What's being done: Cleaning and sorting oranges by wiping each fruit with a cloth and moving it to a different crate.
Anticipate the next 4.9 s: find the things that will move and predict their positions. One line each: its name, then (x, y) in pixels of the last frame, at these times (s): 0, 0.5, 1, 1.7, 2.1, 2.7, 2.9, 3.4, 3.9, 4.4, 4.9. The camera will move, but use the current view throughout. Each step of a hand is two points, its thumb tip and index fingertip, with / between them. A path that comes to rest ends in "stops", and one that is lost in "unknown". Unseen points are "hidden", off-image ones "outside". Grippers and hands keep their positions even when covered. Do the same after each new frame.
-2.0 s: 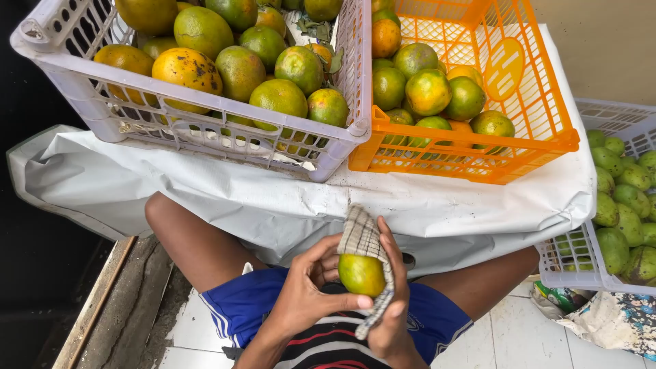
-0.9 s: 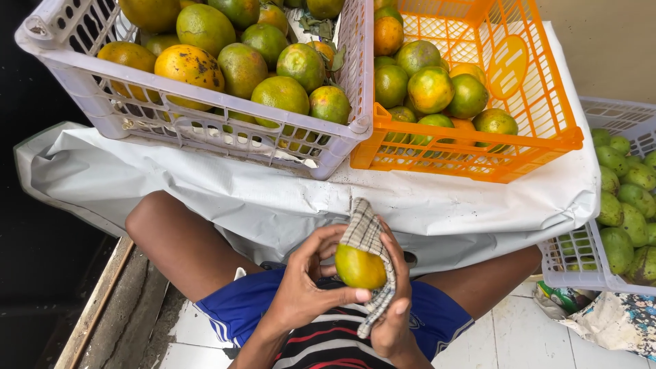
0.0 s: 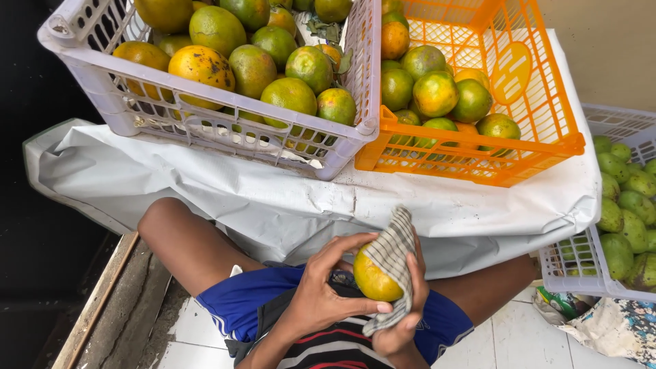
checkered cloth: (395, 256) (376, 245) (373, 246) (374, 245) (374, 246) (375, 245) (377, 252) (379, 245) (384, 237) (368, 241) (363, 238)
green-yellow orange: (378, 275) (357, 249) (355, 250) (365, 268) (354, 244) (354, 248) (357, 254) (358, 251) (369, 254) (376, 273) (366, 275)
left hand: (389, 310)/(376, 237) (370, 281)/(354, 220) (367, 278)/(353, 221) (378, 297)/(364, 238) (366, 278)/(347, 216) (363, 281)/(348, 227) (367, 289)/(363, 229) (371, 280)/(350, 232) (373, 283)/(361, 228) (379, 297)/(376, 246) (372, 309)/(367, 244)
right hand: (417, 318)/(410, 258) (376, 317)/(385, 256) (371, 318)/(377, 256) (385, 311)/(387, 254) (382, 315)/(387, 249) (385, 311)/(395, 244) (373, 325)/(378, 267) (378, 314)/(392, 252) (406, 281)/(397, 230) (423, 278)/(383, 230) (407, 298)/(377, 243)

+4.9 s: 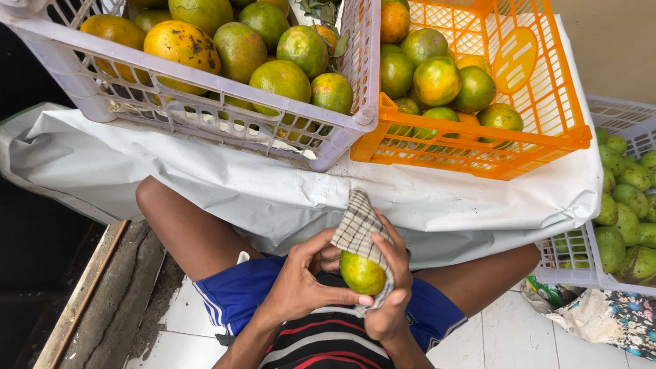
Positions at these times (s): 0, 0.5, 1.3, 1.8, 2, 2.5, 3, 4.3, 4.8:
checkered cloth: (361, 232) (375, 237) (368, 282) (375, 238) (378, 238) (382, 243) (373, 245) (375, 239) (361, 244)
green-yellow orange: (363, 271) (368, 264) (361, 237) (351, 244) (358, 259) (358, 255) (349, 249) (353, 261) (341, 248)
left hand: (369, 305)/(364, 237) (373, 301)/(363, 240) (373, 264)/(353, 213) (363, 271)/(341, 219) (368, 288)/(355, 234) (374, 291)/(357, 225) (359, 276)/(348, 222) (359, 279)/(351, 232) (353, 259)/(345, 214)
right hand: (405, 295)/(374, 237) (410, 249)/(370, 230) (411, 286)/(389, 234) (370, 317)/(372, 255) (376, 309)/(378, 258) (381, 326)/(396, 259) (378, 325)/(380, 258) (358, 311)/(363, 259) (340, 324)/(345, 255)

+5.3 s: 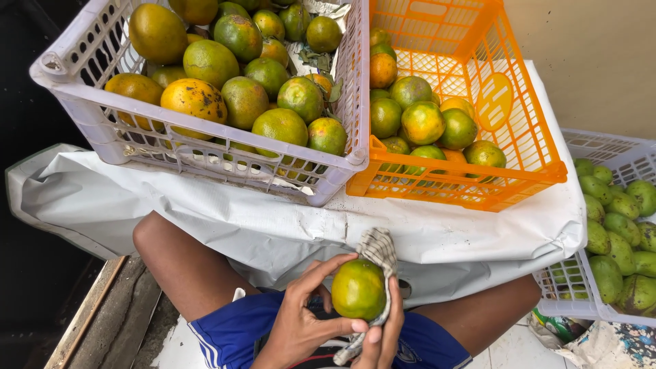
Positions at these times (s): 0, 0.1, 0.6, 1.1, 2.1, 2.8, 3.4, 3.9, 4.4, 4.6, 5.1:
checkered cloth: (379, 261) (391, 268) (382, 257) (356, 246) (358, 264) (347, 281) (356, 308) (352, 302) (491, 178) (541, 43) (476, 12)
green-yellow orange: (359, 290) (360, 296) (352, 280) (353, 286) (351, 295) (363, 297) (367, 295) (373, 204) (458, 11) outside (427, 40)
left hand: (368, 325)/(356, 258) (371, 328)/(362, 263) (363, 312)/(341, 239) (359, 319)/(347, 258) (357, 324)/(345, 268) (355, 322)/(354, 272) (362, 325)/(358, 268) (361, 250)/(362, 166) (398, 16)/outside (418, 22)/outside (405, 61)/(438, 29)
right hand: (376, 325)/(394, 285) (380, 331)/(392, 298) (374, 318)/(381, 279) (386, 286)/(364, 257) (360, 314)/(359, 277) (382, 272)/(356, 266) (391, 295)/(388, 269) (394, 289)/(382, 265) (498, 191)/(531, 173) (549, 48)/(573, 16) (504, 23)/(486, 6)

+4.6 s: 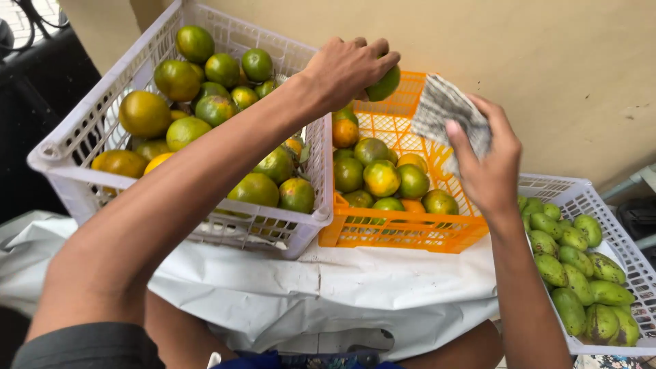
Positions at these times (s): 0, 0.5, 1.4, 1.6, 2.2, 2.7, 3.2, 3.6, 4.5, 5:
checkered cloth: (447, 118) (409, 88) (399, 114) (396, 119) (402, 130) (443, 134) (349, 107) (357, 102) (367, 86) (398, 85)
green-yellow orange: (381, 80) (376, 108) (370, 119) stops
green orange with brown scar: (291, 105) (291, 105) (291, 105) (291, 105) (291, 105) (291, 105) (291, 105) (296, 104) (308, 31) outside
left hand: (361, 98)/(387, 59) (361, 123)/(385, 97) (368, 127)/(376, 111) (377, 91)/(389, 76) (259, 92)/(265, 79) (275, 101)/(279, 89) (301, 68)/(292, 51) (294, 113)/(297, 89) (316, 24)/(307, 34) outside
right hand: (452, 122)/(465, 99) (431, 96)/(416, 84) (415, 114)/(399, 109) (413, 115)/(396, 112) (427, 130)/(402, 128) (488, 140)/(454, 129) (374, 109)/(362, 105) (375, 104)/(369, 99) (392, 94)/(371, 76) (412, 73)/(422, 85)

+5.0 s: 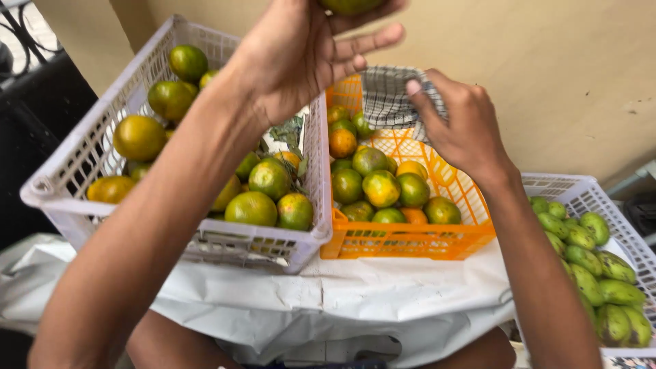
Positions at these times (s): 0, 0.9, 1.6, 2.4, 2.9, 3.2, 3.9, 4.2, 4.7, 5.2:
checkered cloth: (395, 99) (389, 313) (350, 308) (334, 329) (328, 324) (348, 322) (321, 327) (331, 324) stops
green orange with brown scar: (352, 3) (354, 343) (337, 346) (324, 358) (313, 341) (333, 349) (305, 329) (334, 361) outside (314, 341)
left hand: outside outside/(346, 316) outside/(318, 321) outside/(313, 324) (330, 365)/(308, 310) outside/(318, 321) (326, 350)/(298, 303) outside/(321, 334) outside/(333, 340) (325, 360)/(308, 309)
right hand: (409, 87)/(420, 98) (403, 326)/(393, 308) outside/(371, 327) outside/(352, 336) outside/(339, 327) (378, 368)/(358, 313) outside/(318, 333) outside/(356, 316) outside/(345, 326) outside/(332, 338)

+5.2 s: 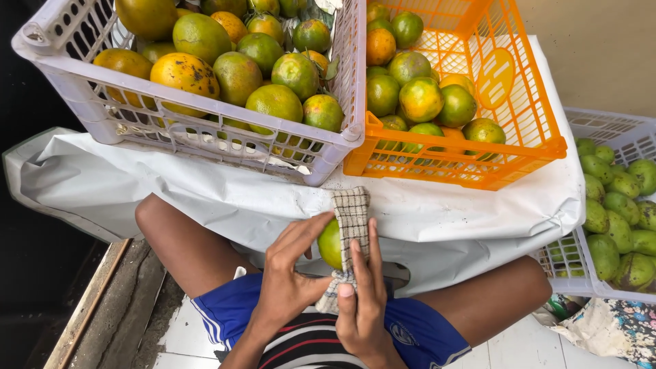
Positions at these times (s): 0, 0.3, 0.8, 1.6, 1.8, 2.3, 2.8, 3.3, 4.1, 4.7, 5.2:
checkered cloth: (352, 228) (369, 233) (358, 223) (350, 228) (357, 230) (358, 239) (357, 240) (362, 242) (348, 237) (353, 243) (352, 246)
green orange with brown scar: (336, 244) (359, 261) (345, 260) (347, 266) (336, 251) (356, 268) (361, 286) (354, 280) (351, 282) (365, 287) (352, 282)
left hand: (345, 264)/(332, 213) (369, 292)/(358, 230) (360, 286)/(349, 232) (349, 282)/(346, 239) (332, 266)/(333, 224) (359, 291)/(350, 241) (367, 311)/(359, 263) (363, 287)/(355, 257) (363, 319)/(350, 253) (372, 306)/(361, 263) (353, 293)/(359, 264)
right hand: (348, 287)/(355, 242) (402, 263)/(373, 224) (368, 280)/(369, 234) (376, 263)/(360, 230) (353, 279)/(367, 240) (396, 257)/(373, 234) (385, 280)/(368, 251) (369, 293)/(366, 256) (382, 292)/(361, 245) (400, 276)/(365, 242) (378, 276)/(378, 233)

